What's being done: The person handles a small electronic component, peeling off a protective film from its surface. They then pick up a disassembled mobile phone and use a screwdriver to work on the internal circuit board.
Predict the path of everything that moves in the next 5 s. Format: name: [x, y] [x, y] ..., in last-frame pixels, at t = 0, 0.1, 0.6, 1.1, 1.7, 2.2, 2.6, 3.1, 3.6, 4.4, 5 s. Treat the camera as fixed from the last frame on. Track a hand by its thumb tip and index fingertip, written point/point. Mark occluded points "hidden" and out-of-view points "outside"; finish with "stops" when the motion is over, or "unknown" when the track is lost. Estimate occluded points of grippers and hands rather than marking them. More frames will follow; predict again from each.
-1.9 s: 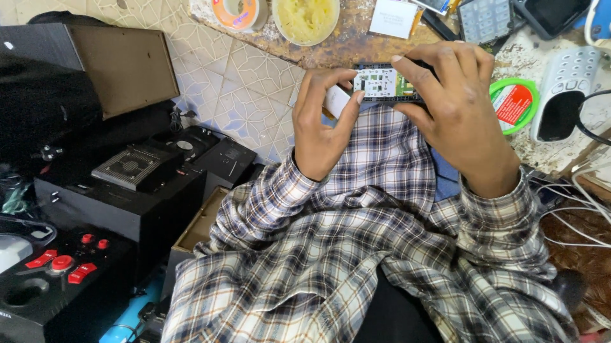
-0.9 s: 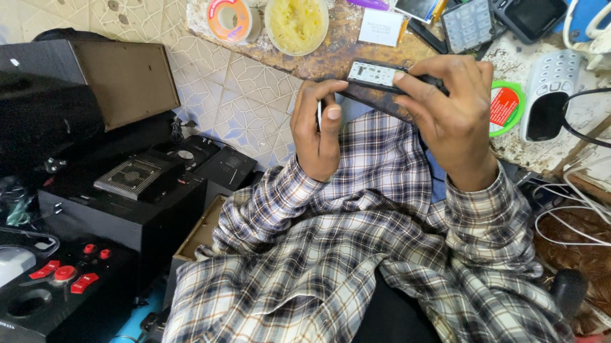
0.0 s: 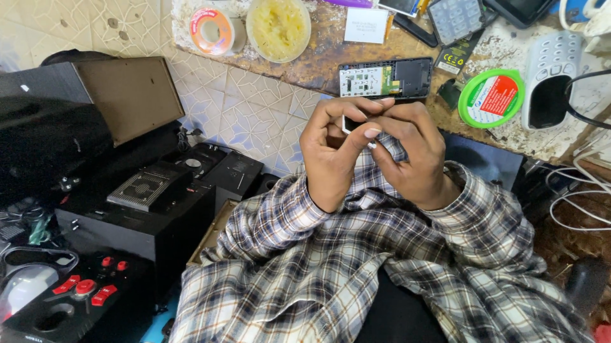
small white-backed LCD screen with ribbon cable: [357, 131] [367, 127] [384, 110] [368, 98] [372, 83] [389, 106] [391, 108] [408, 105] [391, 119] [382, 92] [396, 84]
left hand: [382, 123]/[363, 117] [382, 123]/[368, 111] [369, 112]/[374, 104] [348, 95]/[363, 89] [353, 82]/[366, 72] [370, 101]/[380, 95] [375, 104]/[384, 96] [384, 113]/[403, 101] [390, 140]/[387, 97] [397, 108]/[381, 78] [407, 99]/[399, 66]
right hand: [369, 137]/[370, 119] [374, 133]/[375, 116] [402, 117]/[399, 102] [407, 84]/[408, 82] [410, 83]/[410, 80] [397, 106]/[401, 92] [392, 112]/[394, 97] [419, 106]/[410, 79] [405, 111]/[398, 103] [438, 90]/[438, 85] [444, 87]/[446, 84]

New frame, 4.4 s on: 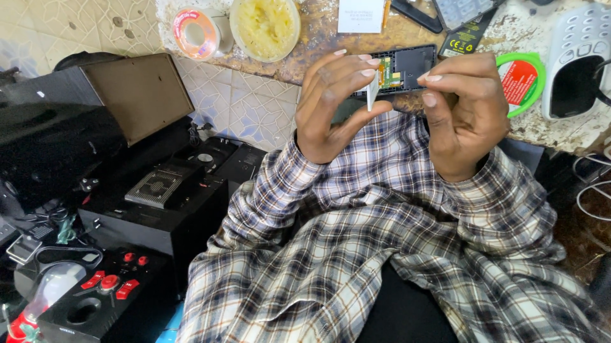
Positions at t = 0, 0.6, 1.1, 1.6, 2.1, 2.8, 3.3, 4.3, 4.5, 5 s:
small white-backed LCD screen with ribbon cable: [372, 90] [387, 80] [395, 74] [398, 75] [397, 73] [409, 74] stops
left hand: [391, 105]/[368, 76] [402, 95]/[388, 61] [406, 91]/[398, 51] [406, 90]/[400, 52] [379, 85]/[366, 77] [361, 88]/[368, 74] [381, 88]/[380, 79] [383, 84]/[381, 79] [383, 86]/[383, 61] [393, 88]/[393, 59]
right hand: [432, 87]/[433, 80] [440, 83]/[442, 78] [404, 78]/[405, 72] [403, 76]/[408, 56] [407, 74]/[406, 62] [424, 76]/[422, 54] [431, 76]/[414, 58] [425, 80]/[412, 68] [422, 80]/[411, 68] [418, 77]/[418, 65]

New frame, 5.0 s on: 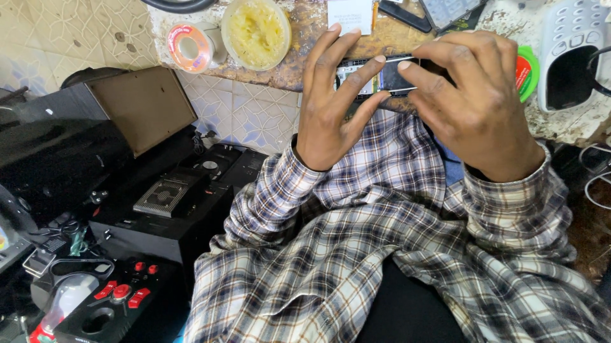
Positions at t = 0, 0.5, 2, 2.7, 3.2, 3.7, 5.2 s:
small white-backed LCD screen with ribbon cable: [399, 74] [401, 75] [396, 80] [362, 90] [364, 94] [370, 89] [360, 72]
left hand: [386, 88]/[383, 60] [386, 88]/[383, 60] [384, 93]/[380, 66] [371, 104]/[360, 67] [369, 104]/[365, 73] [373, 101]/[368, 66] [362, 90]/[355, 52]
right hand: [409, 77]/[407, 65] [415, 72]/[426, 61] [406, 82]/[403, 61] [396, 74]/[401, 66] [385, 75]/[387, 72] [405, 63]/[409, 57] unknown

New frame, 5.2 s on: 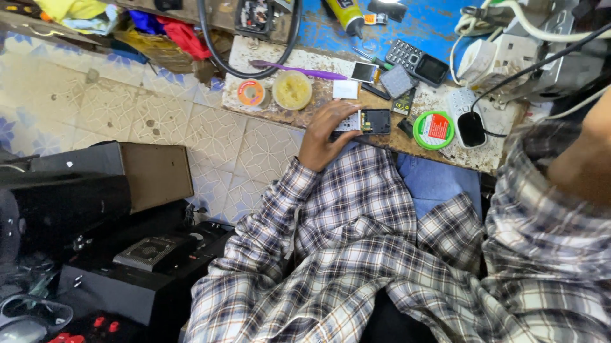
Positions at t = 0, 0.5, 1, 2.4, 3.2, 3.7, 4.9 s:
small white-backed LCD screen with ribbon cable: [360, 120] [356, 118] [369, 129] stops
soldering iron with black taped handle: hidden hidden hidden [462, 164] [443, 156] [441, 156] [438, 153]
left hand: [361, 133]/[358, 107] [357, 131]/[353, 105] [369, 141]/[368, 116] stops

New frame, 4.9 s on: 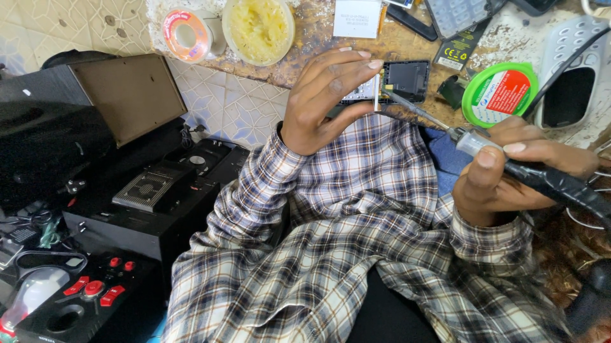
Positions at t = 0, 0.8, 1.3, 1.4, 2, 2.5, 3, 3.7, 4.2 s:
right hand: [493, 148]/[522, 152] [494, 152]/[521, 159] [495, 152]/[521, 159] [496, 154]/[523, 160] [499, 153]/[526, 158] [506, 150]/[528, 164] [496, 152]/[525, 157] [491, 150]/[519, 152] [494, 153]/[518, 156]

